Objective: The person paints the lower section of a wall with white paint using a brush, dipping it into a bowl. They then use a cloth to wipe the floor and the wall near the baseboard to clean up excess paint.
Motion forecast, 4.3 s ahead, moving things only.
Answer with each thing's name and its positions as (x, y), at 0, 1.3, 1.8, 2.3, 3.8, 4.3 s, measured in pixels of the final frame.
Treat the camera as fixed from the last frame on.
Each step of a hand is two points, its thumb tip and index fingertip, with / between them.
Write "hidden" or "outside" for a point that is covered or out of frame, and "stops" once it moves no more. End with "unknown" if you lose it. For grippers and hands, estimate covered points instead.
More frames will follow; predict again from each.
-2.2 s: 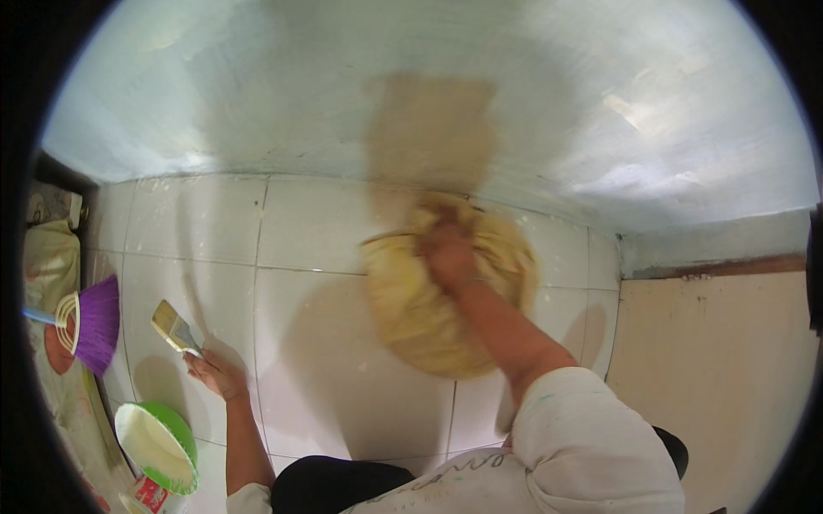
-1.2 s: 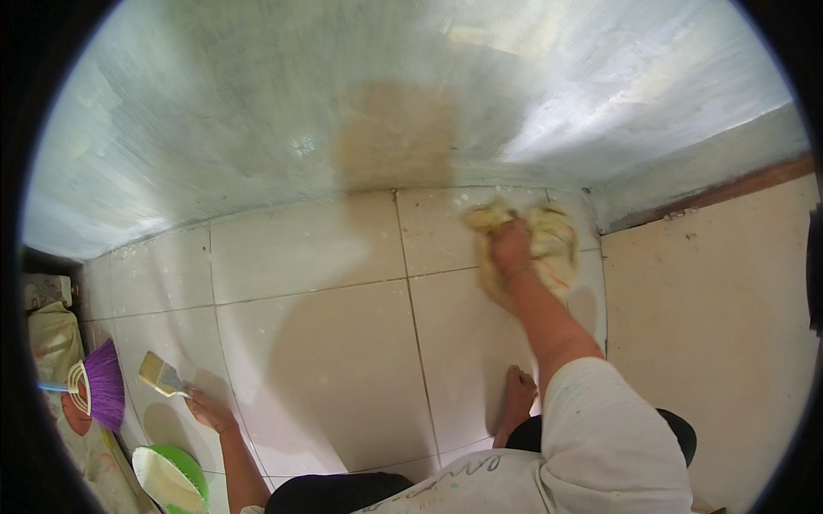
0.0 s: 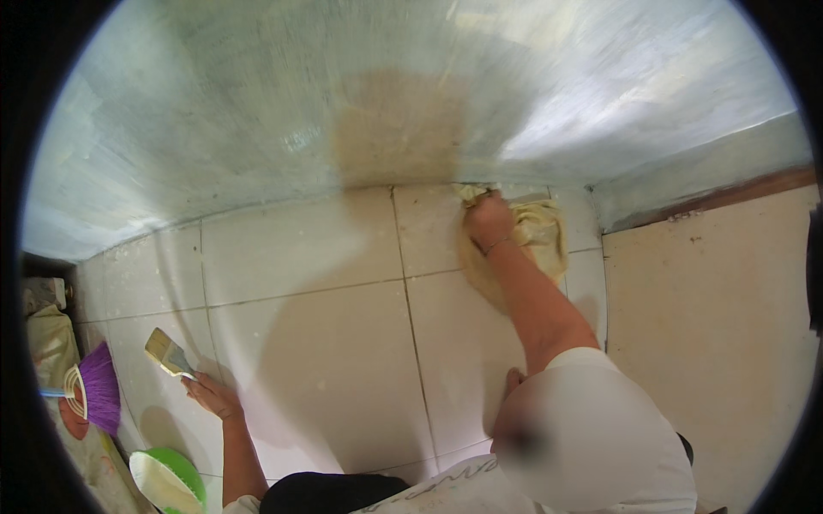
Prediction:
yellow cloth rag: (522, 242) (556, 256) (579, 307) (587, 342) (586, 335) (586, 335)
small dark piece of debris: (539, 298) (539, 298) (539, 298) (539, 298) (504, 340) hidden
right hand: (470, 209)/(475, 209) (523, 272)/(530, 266) (592, 277)/(606, 272) (594, 341)/(600, 326) (506, 332)/(503, 329) (527, 409)/(527, 398)

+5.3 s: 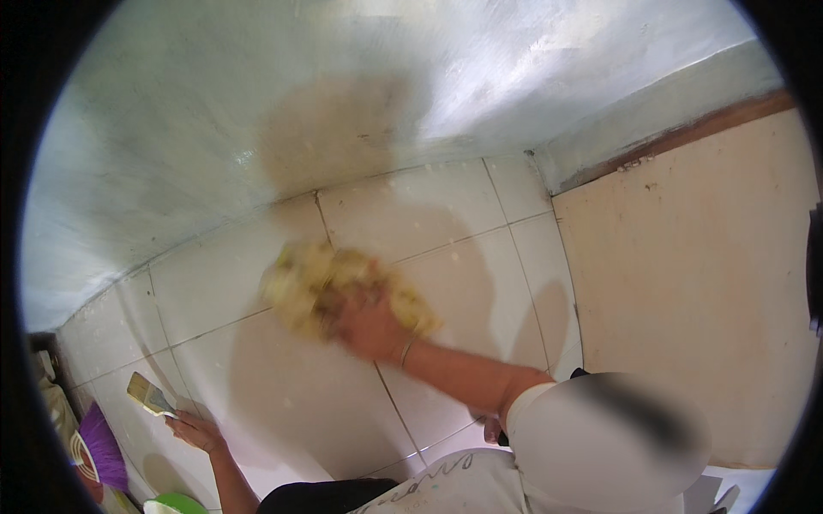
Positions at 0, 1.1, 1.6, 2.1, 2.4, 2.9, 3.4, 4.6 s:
yellow cloth rag: (328, 290) (421, 352) stops
flat paintbrush: (152, 397) (154, 389) (127, 355) (117, 428) (130, 460) (146, 513) outside (251, 479)
green paint bowl: (174, 505) (174, 505) (174, 505) (174, 505) (174, 505) (184, 506) (196, 485) (269, 393)
left hand: (177, 410)/(168, 412) (180, 405)/(170, 403) (191, 434)/(198, 411) outside outside outside outside/(226, 513) (285, 459)/(271, 443)
right hand: (346, 322)/(339, 296) (399, 366)/(406, 339) (214, 449)/(196, 394) (164, 445)/(161, 434) (162, 457)/(146, 450) outside/(163, 508) outside (282, 473)/(256, 464)

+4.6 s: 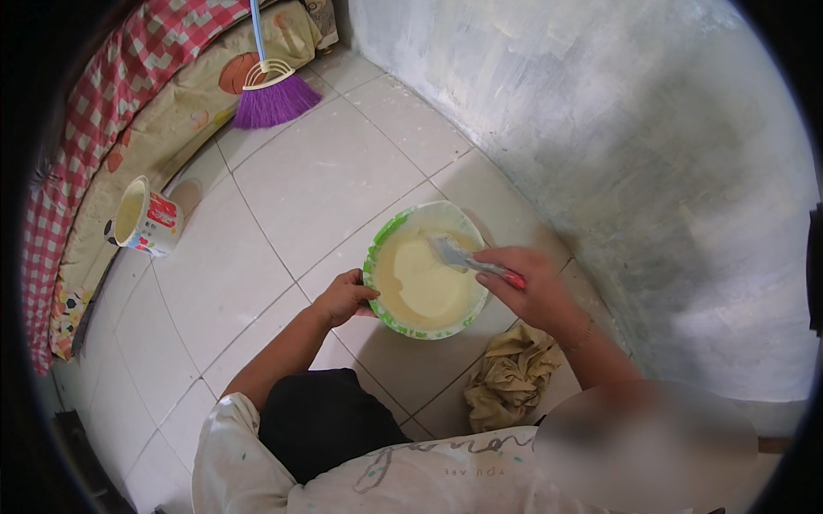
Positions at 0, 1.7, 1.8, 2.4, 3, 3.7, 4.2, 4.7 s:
flat paintbrush: (457, 256) (460, 297) (459, 295) (466, 251) (518, 310) (662, 385) (657, 388) (655, 380)
green paint bowl: (427, 270) (401, 260) (403, 261) (418, 267) (404, 263) (386, 259) (380, 259) (372, 256)
left hand: (377, 293)/(381, 278) (350, 286)/(357, 270) (353, 286)/(358, 269) (366, 290)/(363, 279) (359, 288)/(357, 277) (346, 282)/(343, 272) (342, 282)/(341, 272) (338, 281)/(337, 269)
right hand: (483, 281)/(480, 259) (484, 318)/(486, 322) (485, 317)/(486, 321) (509, 293)/(506, 296) (552, 341)/(559, 334) (664, 397)/(667, 403) (662, 400)/(660, 403) (661, 392)/(659, 394)

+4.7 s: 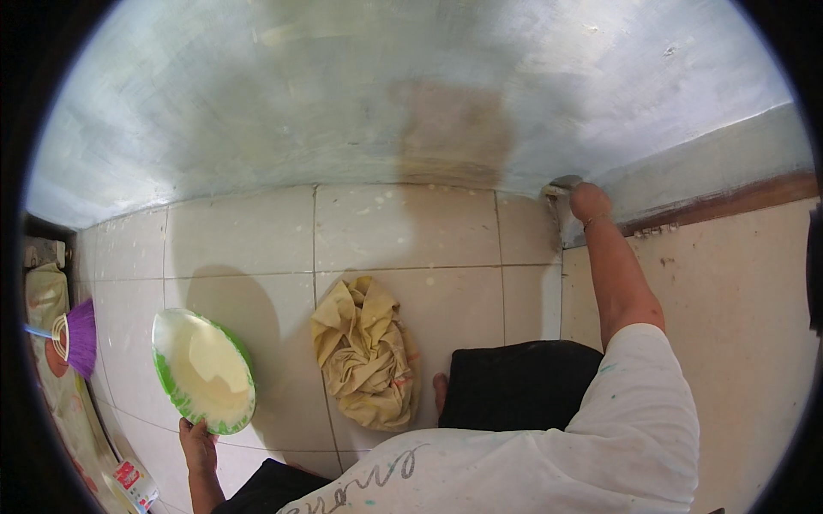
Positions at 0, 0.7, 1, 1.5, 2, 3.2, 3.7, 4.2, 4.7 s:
flat paintbrush: (561, 189) (564, 197) (562, 199) (553, 203) (550, 204) (576, 206) (556, 207) stops
right hand: (579, 196)/(580, 198) (575, 209)/(580, 213) (571, 211)/(577, 216) (564, 223)/(569, 228) (560, 219)/(565, 223) (582, 224)/(587, 227) (563, 226)/(567, 229) (567, 224)/(569, 226) (569, 214)/(571, 216)

